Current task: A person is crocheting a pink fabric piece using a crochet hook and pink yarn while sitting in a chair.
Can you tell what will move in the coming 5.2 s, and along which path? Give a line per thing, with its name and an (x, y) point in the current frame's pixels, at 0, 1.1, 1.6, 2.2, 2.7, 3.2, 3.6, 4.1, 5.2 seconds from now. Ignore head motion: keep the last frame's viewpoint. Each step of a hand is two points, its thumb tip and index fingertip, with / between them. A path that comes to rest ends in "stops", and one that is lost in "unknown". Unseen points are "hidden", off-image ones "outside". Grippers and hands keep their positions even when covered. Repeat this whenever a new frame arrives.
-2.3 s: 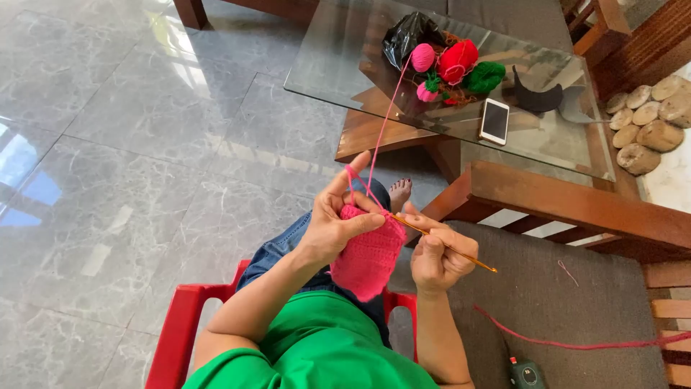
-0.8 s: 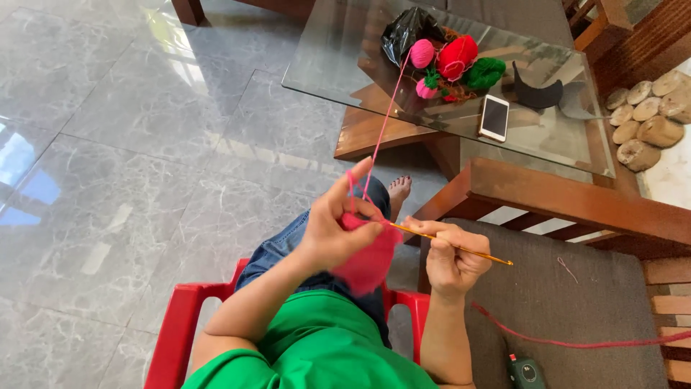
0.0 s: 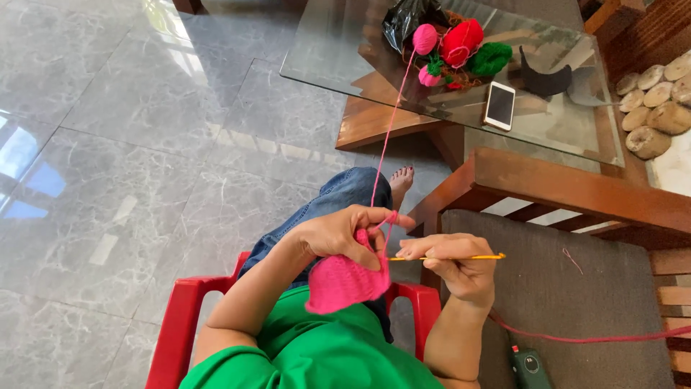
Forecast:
pink crocheted fabric piece: (348, 279) (388, 263) (384, 264) (366, 279) (359, 274) (386, 246) (383, 230) (387, 232) (370, 240)
orange crochet hook: (446, 258) (446, 232) (456, 221) (462, 239) (458, 237) (421, 216) (417, 215) (430, 213) (444, 212)
left hand: (378, 269)/(413, 224) (404, 241)/(387, 168) (406, 245)/(391, 169) (392, 256)/(408, 191) (389, 260)/(408, 202) (399, 226)/(372, 165) (400, 217)/(367, 161) (393, 218)/(370, 159) (383, 233)/(391, 183)
right hand: (427, 263)/(426, 258) (435, 231)/(436, 228) (457, 222)/(454, 220) (457, 242)/(455, 238) (452, 238)/(452, 233) (411, 210)/(412, 215) (405, 207)/(406, 208) (416, 204)/(415, 208) (447, 208)/(443, 210)

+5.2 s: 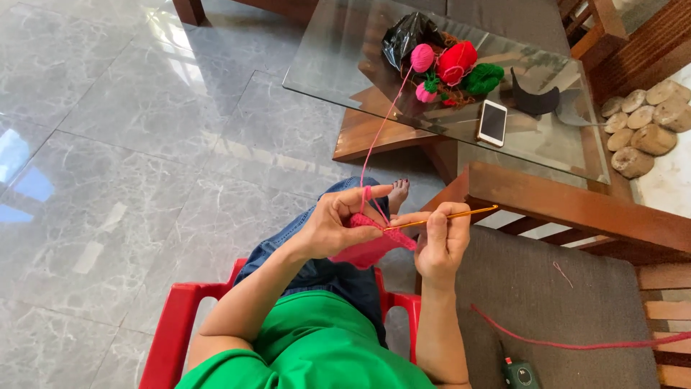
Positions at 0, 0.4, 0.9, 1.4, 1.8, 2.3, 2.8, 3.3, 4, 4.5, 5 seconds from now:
pink crocheted fabric piece: (370, 244) (362, 248) (366, 233) (361, 246) (373, 242) (408, 276) (420, 295) (393, 273) (390, 276) (387, 256) (375, 257)
orange crochet hook: (442, 218) (436, 230) (398, 235) (428, 250) (428, 223) (446, 240) (456, 260) (442, 238) (434, 240) (439, 243) (432, 232)
left hand: (383, 238)/(391, 189) (376, 230)/(384, 187) (383, 220)/(371, 171) (377, 223)/(378, 178) (376, 219)/(379, 188) (373, 223)/(372, 215) (359, 207)/(352, 239) (385, 259)/(384, 153) (354, 246)/(361, 248) (406, 232)/(388, 169) (396, 237)/(388, 178)
right hand: (444, 215)/(440, 217) (423, 225)/(427, 226) (383, 226)/(388, 224) (415, 243)/(408, 242) (424, 216)/(423, 220) (441, 233)/(443, 241) (455, 253)/(453, 261) (442, 236)/(438, 239) (435, 236)/(431, 239) (428, 228)/(415, 258) (427, 225)/(426, 228)

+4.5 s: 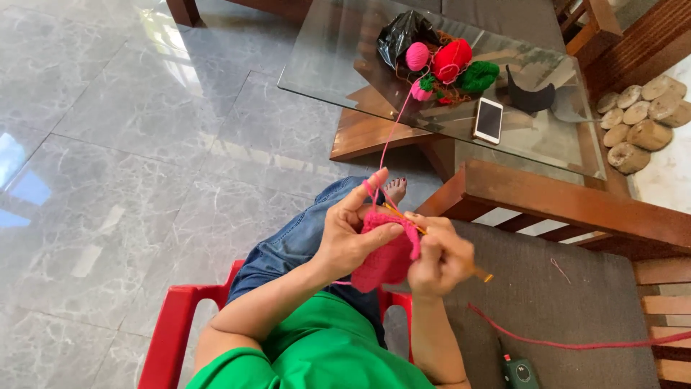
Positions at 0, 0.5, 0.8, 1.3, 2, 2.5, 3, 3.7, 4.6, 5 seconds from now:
pink crocheted fabric piece: (384, 255) (372, 256) (367, 256) (364, 271) (373, 257) (362, 261) (359, 258) (352, 272) (385, 239) (388, 243)
orange crochet hook: (436, 241) (429, 230) (452, 249) (443, 220) (424, 236) (420, 232) (448, 247) (452, 254) (428, 223) (434, 232)
left hand: (403, 231)/(383, 168) (392, 235)/(384, 176) (389, 227)/(390, 187) (385, 238)/(395, 207) (396, 228)/(365, 150) (385, 235)/(357, 148) (380, 227)/(368, 153) (384, 249)/(402, 191) (391, 221)/(369, 164) (395, 231)/(367, 162)
right hand: (425, 226)/(413, 256) (424, 223)/(422, 226) (448, 240)/(443, 244) (446, 218)/(442, 217) (417, 230)/(418, 234) (414, 232)/(417, 229) (439, 243)/(437, 240) (439, 251)/(439, 247) (428, 219)/(424, 224) (425, 217)/(417, 229)

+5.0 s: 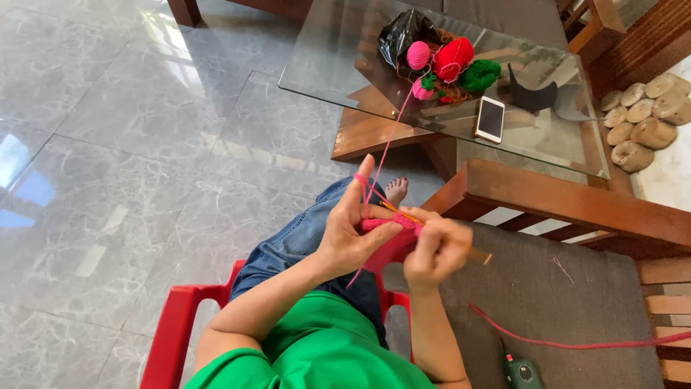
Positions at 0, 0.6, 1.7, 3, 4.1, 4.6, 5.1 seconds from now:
pink crocheted fabric piece: (389, 242) (383, 233) (370, 235) (396, 266) (395, 257) (382, 250) (367, 257)
orange crochet hook: (435, 230) (442, 221) (402, 239) (446, 235) (438, 227) (426, 233) (455, 247)
left hand: (395, 230)/(367, 161) (393, 236)/(397, 182) (391, 220)/(377, 174) (366, 224)/(361, 223) (405, 230)/(390, 163) (392, 233)/(383, 170) (387, 232)/(398, 199)
right hand: (426, 216)/(418, 228) (451, 216)/(444, 217) (390, 232)/(398, 229) (460, 230)/(451, 230) (443, 226)/(437, 225) (426, 235)/(423, 232) (453, 245)/(453, 247)

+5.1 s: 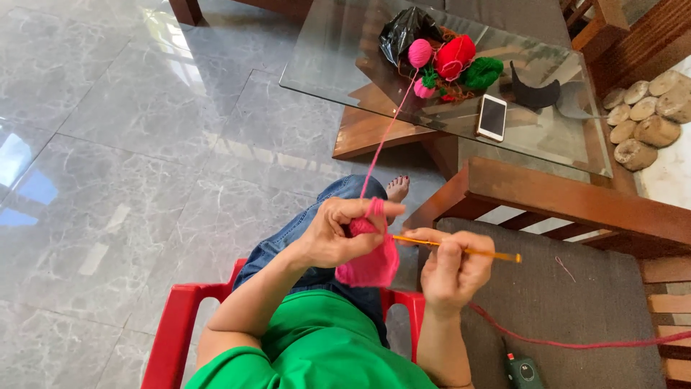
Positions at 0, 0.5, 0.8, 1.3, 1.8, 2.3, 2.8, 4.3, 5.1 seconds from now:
pink crocheted fabric piece: (368, 257) (389, 260) (416, 271) (390, 267) (388, 241) (374, 241) (354, 258) (388, 236) (412, 260)
orange crochet hook: (456, 247) (424, 237) (446, 233) (426, 241) (422, 239) (445, 258) (452, 257) (420, 224) (455, 222)
left hand: (388, 231)/(399, 199) (398, 245)/(397, 203) (386, 214)/(383, 208) (401, 262)/(399, 185) (397, 233)/(388, 177) (387, 221)/(387, 185) (377, 243)/(387, 219) (400, 218)/(392, 199) (369, 216)/(394, 203)
right hand: (454, 245)/(454, 247) (420, 232)/(416, 233) (450, 230)/(442, 235) (425, 236)/(422, 239) (411, 237)/(413, 238) (442, 259)/(440, 249) (450, 257)/(445, 249) (417, 217)/(414, 224) (460, 216)/(455, 221)

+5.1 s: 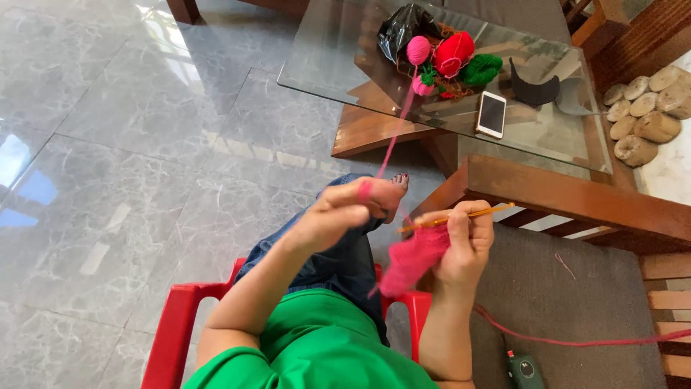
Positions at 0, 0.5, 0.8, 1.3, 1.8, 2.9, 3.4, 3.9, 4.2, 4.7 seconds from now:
pink crocheted fabric piece: (412, 257) (379, 240) (380, 238) (383, 236) (376, 217) (383, 247) (413, 269) (393, 256) (384, 238) (379, 238)
orange crochet hook: (456, 218) (420, 229) (439, 211) (447, 217) (407, 247) (413, 223) (438, 233) (432, 223) (410, 235) (451, 229)
left hand: (369, 213)/(394, 200) (399, 227)/(379, 155) (395, 244)/(397, 169) (388, 238)/(402, 184) (385, 206)/(375, 166) (391, 231)/(395, 189) (381, 226)/(370, 226) (405, 228)/(397, 165) (401, 217)/(381, 163) (388, 219)/(379, 169)
right hand: (460, 213)/(456, 217) (412, 224)/(413, 219) (452, 209)/(439, 212) (457, 213)/(447, 217) (392, 235)/(397, 227) (412, 214)/(412, 220) (448, 226)/(442, 230) (434, 218)/(429, 222) (397, 229)/(404, 227) (445, 219)/(447, 223)

